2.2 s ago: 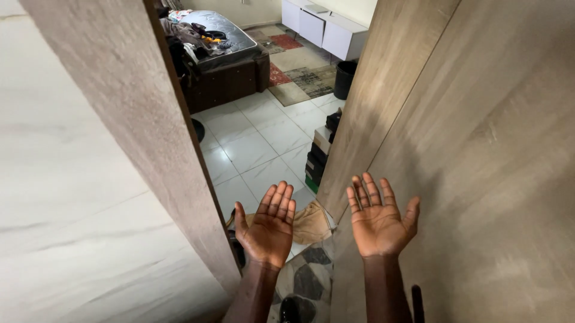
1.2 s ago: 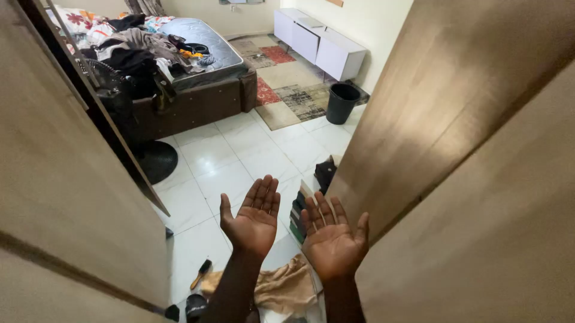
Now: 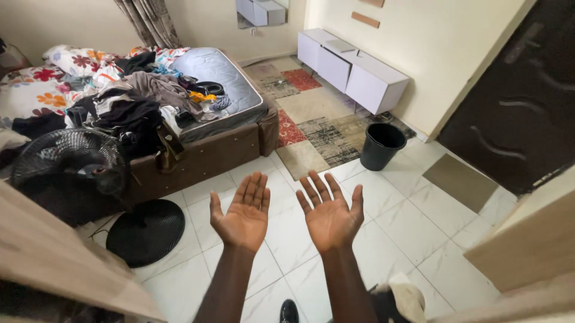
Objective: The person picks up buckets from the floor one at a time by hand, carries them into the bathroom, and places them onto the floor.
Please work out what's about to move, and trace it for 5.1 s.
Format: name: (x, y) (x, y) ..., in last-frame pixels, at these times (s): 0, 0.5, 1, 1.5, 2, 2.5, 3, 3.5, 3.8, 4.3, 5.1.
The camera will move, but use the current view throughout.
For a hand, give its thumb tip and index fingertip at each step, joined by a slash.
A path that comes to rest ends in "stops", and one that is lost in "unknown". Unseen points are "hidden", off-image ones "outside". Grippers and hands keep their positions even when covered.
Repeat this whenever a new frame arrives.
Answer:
black plastic bucket with wire handle: (382, 145) (382, 145) (382, 145) (382, 145) (382, 145) (382, 145) (382, 145) (379, 144) (393, 129) (431, 110) (436, 129)
left hand: (210, 190)/(250, 176) (274, 102)/(299, 99) (306, 59)/(326, 61) (337, 48)/(354, 54) (367, 37)/(381, 42) (379, 63)/(387, 71) (371, 109)/(371, 117) (365, 115)/(366, 124) (378, 92)/(380, 104) (417, 62)/(422, 74) (473, 70)/(471, 86)
right hand: (360, 188)/(326, 175) (384, 105)/(358, 103) (393, 65)/(377, 67) (422, 59)/(410, 62) (441, 44)/(429, 48) (448, 72)/(438, 75) (420, 130)/(413, 138) (408, 137)/(400, 145) (426, 126)/(419, 134) (469, 109)/(461, 111) (405, 109)/(419, 120)

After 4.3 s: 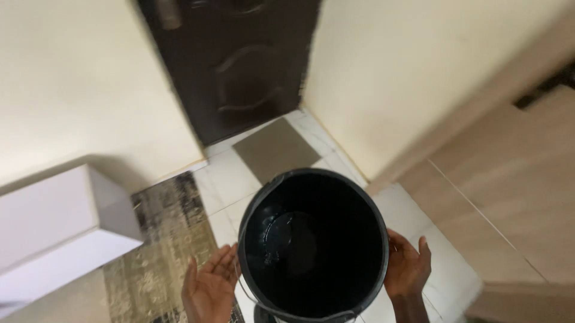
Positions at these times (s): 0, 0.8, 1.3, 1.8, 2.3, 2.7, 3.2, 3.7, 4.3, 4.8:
black plastic bucket with wire handle: (313, 245) outside outside outside outside outside outside outside outside outside
left hand: (190, 258)/(226, 249) (547, 310)/outside outside outside outside outside outside outside outside outside
right hand: (424, 240)/(387, 232) outside unknown

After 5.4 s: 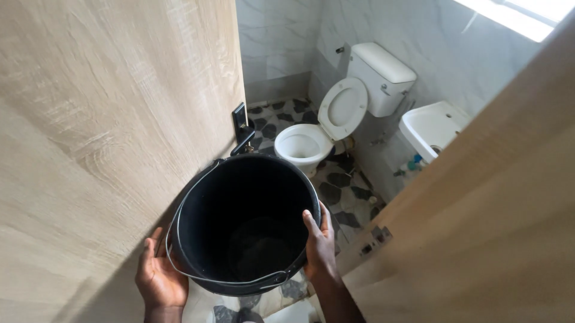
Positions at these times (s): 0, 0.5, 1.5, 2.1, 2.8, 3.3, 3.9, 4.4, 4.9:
black plastic bucket with wire handle: (246, 223) (275, 172) (282, 95) (252, 95) (244, 139) (240, 154) stops
light wooden door with black handle: (108, 148) (125, 111) (144, 89) hidden hidden hidden hidden hidden hidden
left hand: (146, 241)/(162, 227) (207, 180)/(215, 176) (244, 98)/(237, 104) (214, 99)/(210, 112) (215, 145)/(216, 156) (214, 163)/(219, 170) (216, 157)/(217, 167) (215, 163)/(220, 168) (212, 157)/(214, 167)
right hand: (305, 212)/(311, 198) (325, 173)/(329, 163) (322, 100)/(325, 100) (282, 86)/(281, 91) (268, 123)/(267, 130) (254, 139)/(258, 146) stops

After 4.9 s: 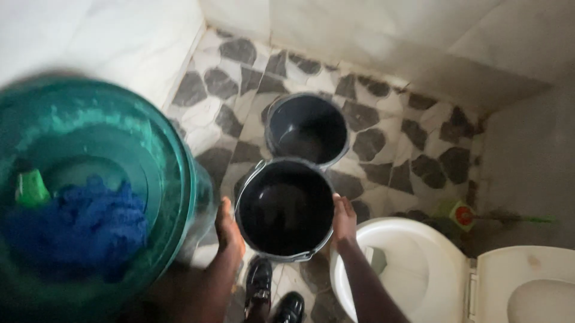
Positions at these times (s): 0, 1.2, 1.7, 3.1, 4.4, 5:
black plastic bucket with wire handle: (285, 209) outside outside hidden hidden hidden

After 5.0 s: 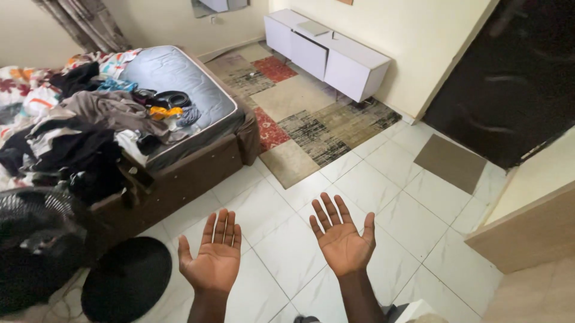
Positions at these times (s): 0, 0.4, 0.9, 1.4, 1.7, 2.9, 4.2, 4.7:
left hand: (180, 234)/(214, 213) (224, 153)/(246, 145) (264, 88)/(281, 87) (282, 57)/(297, 56) (289, 35)/(302, 36) (284, 8)/(290, 11) outside/(323, 2) outside/(356, 9)
right hand: (372, 211)/(334, 195) (375, 148)/(348, 140) (394, 94)/(371, 89) (398, 65)/(380, 64) (393, 40)/(377, 41) (364, 6)/(350, 7) (378, 12)/(375, 14) (386, 29)/(390, 31)

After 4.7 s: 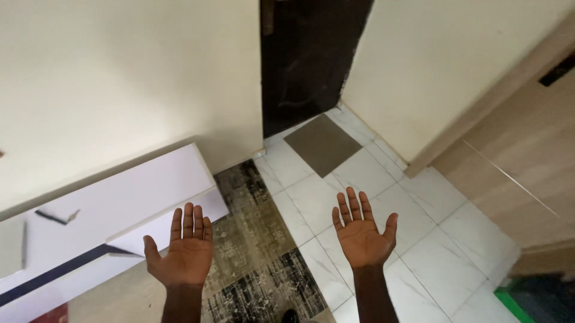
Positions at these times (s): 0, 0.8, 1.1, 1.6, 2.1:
left hand: (145, 235)/(180, 209) (282, 184)/(312, 183) (283, 178)/(315, 179) (233, 181)/(265, 176) (226, 201)/(256, 188)
right hand: (397, 212)/(360, 192) outside/(498, 292) outside/(484, 289) (466, 280)/(428, 241) (479, 259)/(433, 223)

